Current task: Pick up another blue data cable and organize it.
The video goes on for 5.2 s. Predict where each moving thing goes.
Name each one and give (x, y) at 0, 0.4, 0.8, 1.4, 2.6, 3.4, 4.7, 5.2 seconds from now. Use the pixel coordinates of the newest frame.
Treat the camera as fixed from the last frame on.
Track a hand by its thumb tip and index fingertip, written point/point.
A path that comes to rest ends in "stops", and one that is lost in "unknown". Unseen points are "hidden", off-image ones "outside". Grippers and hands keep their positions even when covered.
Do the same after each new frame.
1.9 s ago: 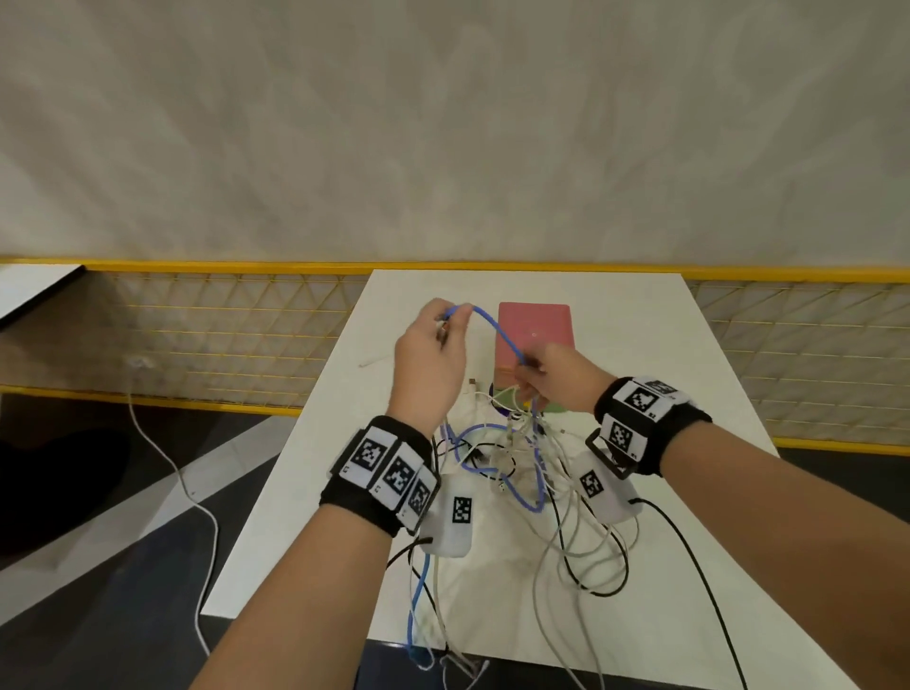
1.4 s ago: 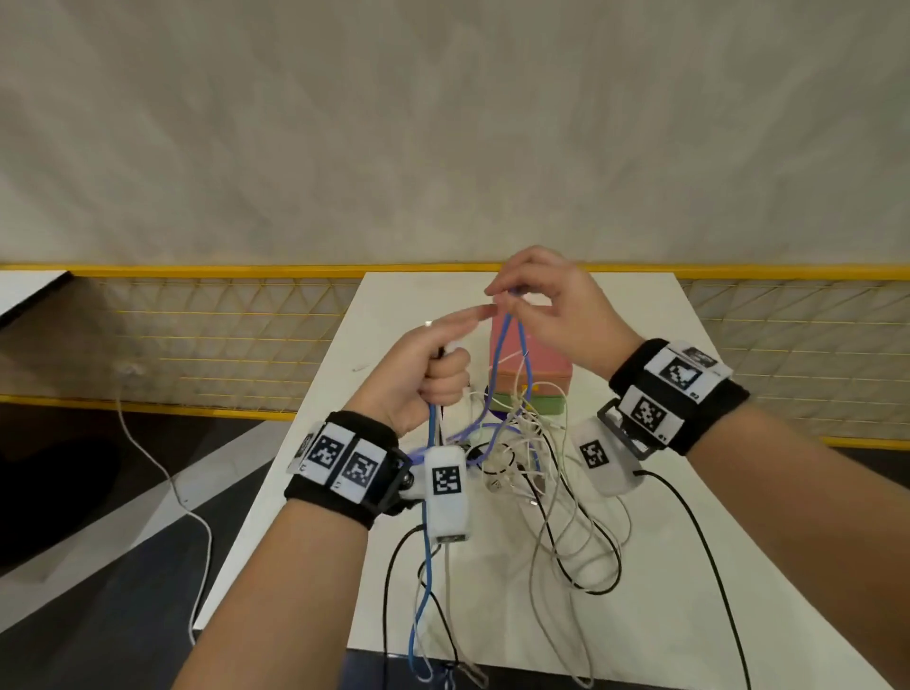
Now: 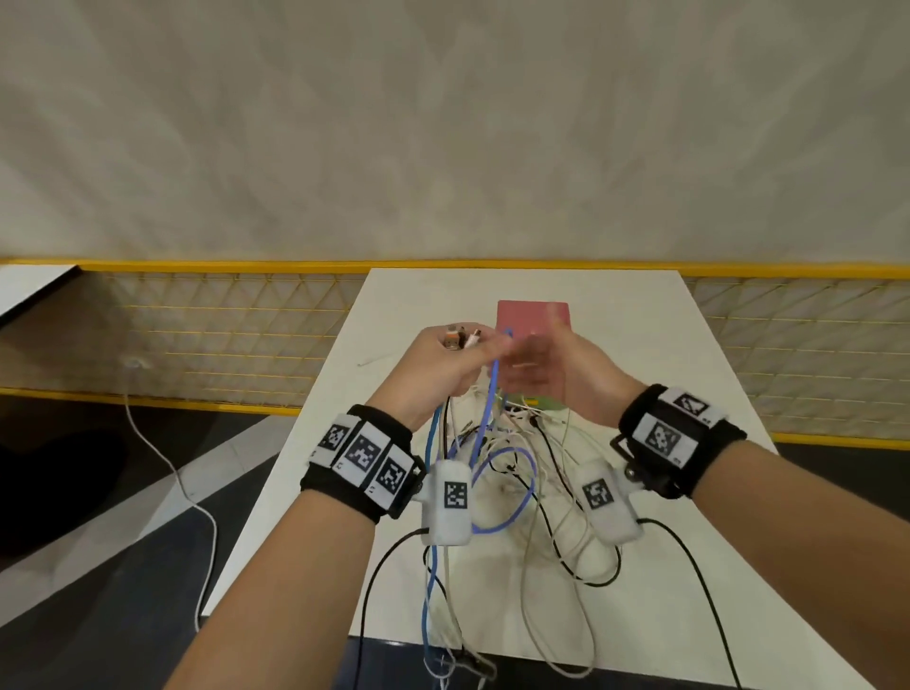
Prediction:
bundle of assorted cables: (438, 427) (426, 443) (435, 426) (434, 420) (413, 623) (407, 430) (388, 644) (386, 620)
blue multi-head data cable: (486, 434) (525, 432) (519, 491) (496, 498) (493, 508) (505, 491) (475, 379) (447, 368)
left hand: (504, 340)/(506, 347) (498, 353)/(507, 366) (503, 326)/(505, 359) (471, 307)/(453, 350) (498, 382)/(509, 368) (385, 292)/(392, 317) (427, 337)/(416, 294) (367, 273)/(359, 292)
right hand: (539, 306)/(498, 358) (505, 290)/(496, 300) (474, 424)/(476, 425) (495, 383)/(489, 394) (499, 368)/(491, 358) (521, 432)/(520, 461) (535, 428)/(534, 454) (505, 443)/(503, 463)

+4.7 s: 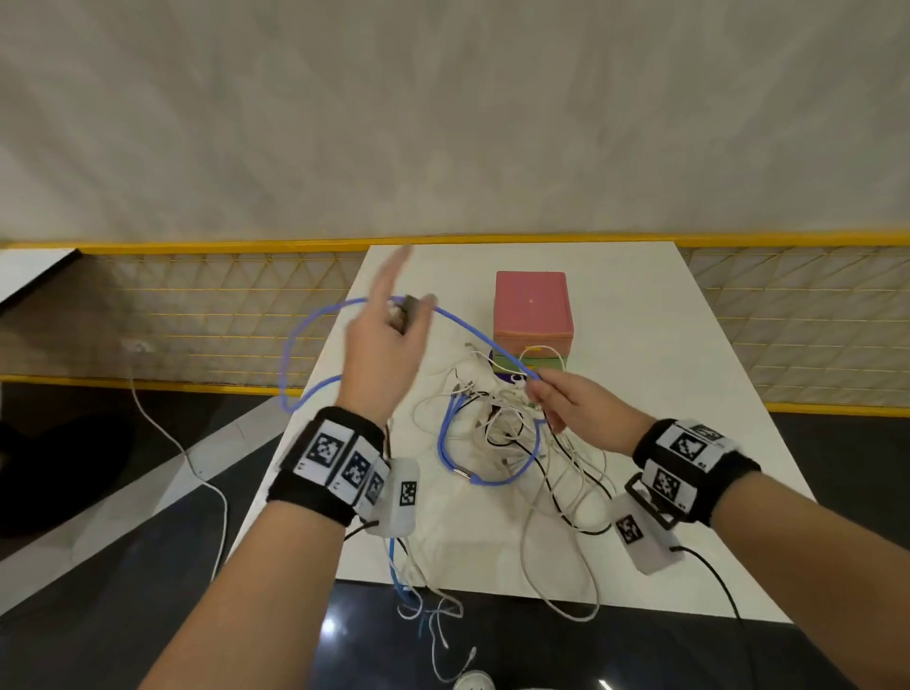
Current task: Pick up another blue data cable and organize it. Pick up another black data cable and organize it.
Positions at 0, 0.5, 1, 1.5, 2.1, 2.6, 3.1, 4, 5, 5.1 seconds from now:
bundle of assorted cables: (402, 569) (400, 545) (396, 560) (396, 580) (424, 620) (421, 510) (427, 528) (445, 493) (480, 422) (477, 419)
blue multi-head data cable: (476, 334) (450, 324) (471, 314) (462, 332) (481, 528) (427, 506) (466, 565) (465, 522) hidden hidden
black data cable: (562, 491) (562, 491) (562, 491) (562, 491) (562, 491) (562, 491) (562, 491) (562, 491) (548, 406) (552, 411)
left hand: (431, 294)/(420, 252) (373, 229)/(366, 249) (462, 301)/(441, 309) (427, 298)/(410, 305) (496, 484)/(478, 467) (507, 409)/(528, 382) (461, 353)/(470, 355) (482, 370)/(479, 382) (505, 306)/(504, 329) (492, 293)/(496, 313)
right hand: (533, 383)/(533, 406) (506, 398)/(504, 417) (477, 326)/(471, 339) (474, 360)/(465, 364) (481, 569)/(475, 555) (402, 563)/(379, 510) (537, 602)/(492, 573) (590, 426)/(576, 425) (514, 385)/(506, 379) (519, 396)/(512, 407)

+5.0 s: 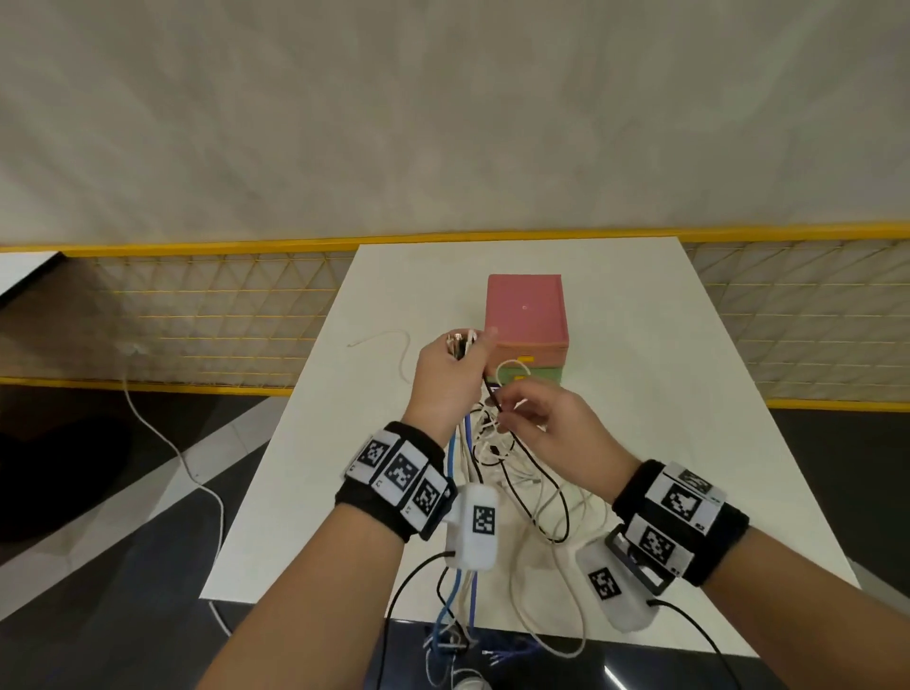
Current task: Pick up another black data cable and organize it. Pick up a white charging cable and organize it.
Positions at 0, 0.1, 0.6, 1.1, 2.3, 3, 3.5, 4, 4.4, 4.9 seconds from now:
bundle of assorted cables: (464, 452) (460, 450) (436, 473) (402, 452) (399, 563) (410, 566) (417, 534) (422, 515) (416, 508) (431, 500)
black data cable: (529, 458) (532, 464) (557, 452) (487, 357) (449, 609) (441, 642) (438, 591) (434, 568) (428, 562) (435, 544)
white charging cable: (507, 482) (507, 482) (507, 482) (507, 482) (507, 482) (507, 482) (507, 482) (500, 465) (489, 434) (479, 427)
left hand: (489, 324)/(490, 350) (474, 312)/(480, 333) (530, 365)/(525, 352) (388, 293)/(381, 326) (445, 435)/(443, 409) (432, 408)/(423, 422) (441, 390)/(432, 405) (455, 379)/(446, 391) (447, 375)/(441, 386) (475, 390)/(486, 363)
right hand: (500, 412)/(492, 405) (506, 424)/(498, 435) (548, 369)/(542, 388) (572, 382)/(561, 397) (491, 657)/(481, 635) (527, 571)/(510, 571) (496, 517)/(480, 474) (514, 481)/(502, 478) (523, 381)/(532, 362) (501, 388)/(489, 358)

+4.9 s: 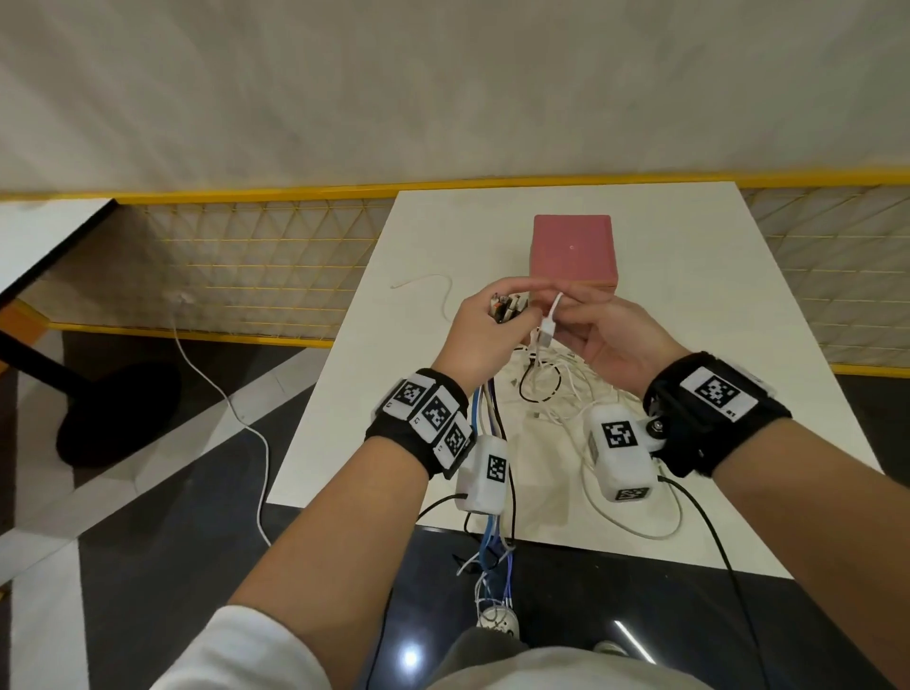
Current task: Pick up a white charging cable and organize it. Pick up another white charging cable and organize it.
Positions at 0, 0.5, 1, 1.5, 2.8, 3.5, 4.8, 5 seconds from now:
bundle of assorted cables: (486, 413) (497, 409) (479, 369) (460, 491) (455, 489) (459, 486) (449, 466) (482, 480)
white charging cable: (549, 324) (542, 278) (515, 311) (520, 313) (534, 245) (543, 239) (589, 602) (581, 630)
left hand: (533, 309)/(544, 283) (551, 284)/(541, 292) (474, 217)/(484, 244) (522, 256)/(513, 249) (482, 224)/(468, 250) (476, 209)/(465, 238) (518, 341)/(506, 351) (548, 353)/(532, 368)
right hand: (557, 309)/(545, 281) (531, 322)/(519, 325) (541, 336)/(541, 356) (546, 312)/(549, 330) (589, 269)/(590, 291) (597, 267)/(599, 285) (555, 556)/(586, 544) (498, 453)/(484, 403)

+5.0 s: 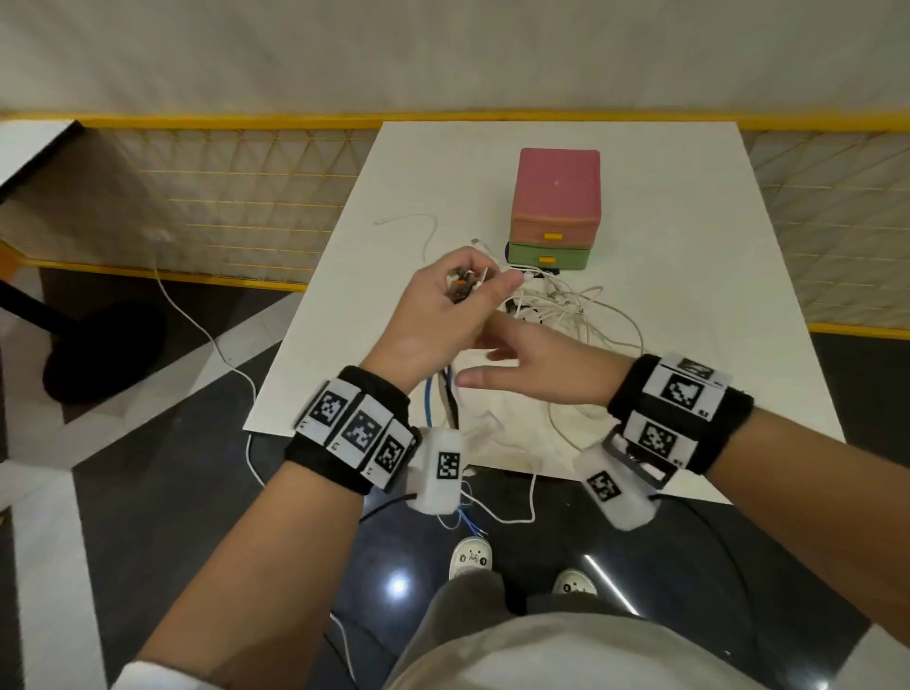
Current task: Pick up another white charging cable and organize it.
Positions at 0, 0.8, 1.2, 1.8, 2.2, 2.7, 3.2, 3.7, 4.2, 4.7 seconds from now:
bundle of assorted cables: (439, 398) (448, 389) (445, 385) (437, 378) (441, 351) (445, 320) (459, 420) (453, 411) (457, 404) (460, 401)
white charging cable: (509, 518) (471, 446) (504, 469) (517, 496) hidden hidden hidden hidden hidden hidden
white charging cable: (566, 306) (566, 306) (566, 306) (503, 263) (554, 201) (531, 199) (540, 217) (573, 175) (557, 155) (551, 175)
left hand: (510, 276)/(493, 290) (456, 229)/(446, 257) (459, 240)/(450, 265) (503, 284)/(480, 286) (481, 249)/(463, 254) (503, 219)/(484, 222) (544, 208)/(524, 215) (503, 215)/(489, 220) (508, 197)/(497, 202) (523, 200)/(515, 204)
right hand: (458, 374)/(448, 329) (474, 498)/(481, 499) (493, 454)/(490, 438) (497, 256)/(491, 271) (603, 158)/(608, 138) (553, 162)/(574, 188) (535, 220)/(547, 225) (648, 141)/(642, 104) (610, 95)/(590, 118) (576, 177)/(565, 115)

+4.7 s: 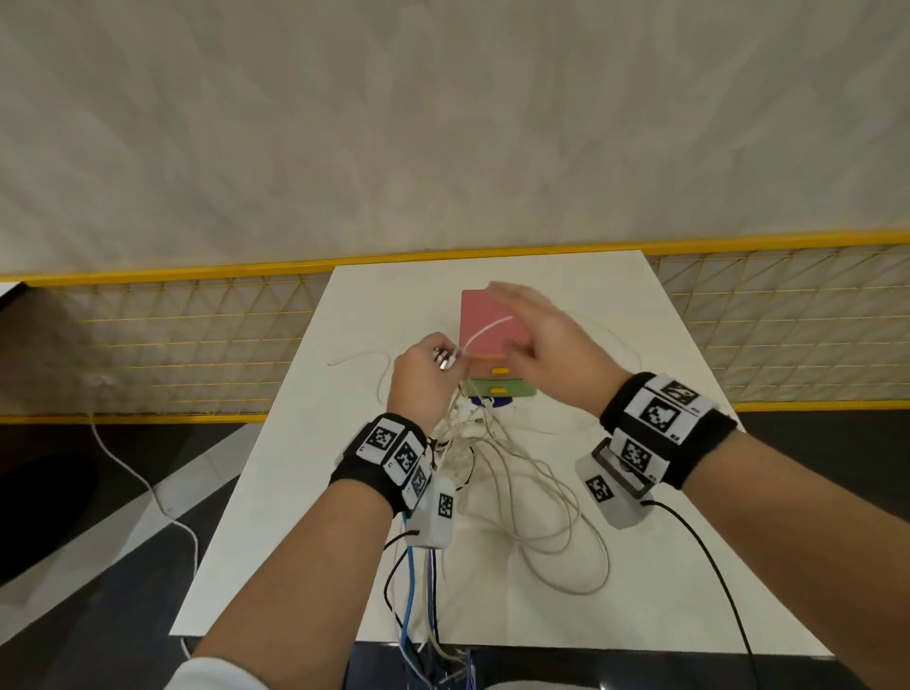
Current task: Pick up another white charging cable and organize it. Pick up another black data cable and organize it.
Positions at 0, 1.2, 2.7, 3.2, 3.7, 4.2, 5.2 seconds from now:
bundle of assorted cables: (422, 576) (420, 577) (413, 512) (390, 470) (393, 466) (413, 504) (438, 605)
white charging cable: (489, 326) (478, 355) (542, 399) (505, 356) (535, 322) (490, 378) (455, 642)
left hand: (465, 355)/(458, 359) (484, 348)/(477, 348) (464, 366)/(441, 324) (373, 314)/(366, 322) (365, 304)/(358, 327) (474, 371)/(470, 375) (483, 461)/(488, 459)
right hand: (509, 339)/(491, 289) (485, 359)/(482, 356) (593, 396)/(613, 426) (609, 388)/(610, 415) (588, 331)/(588, 351) (532, 378)/(527, 389) (415, 595)/(404, 543)

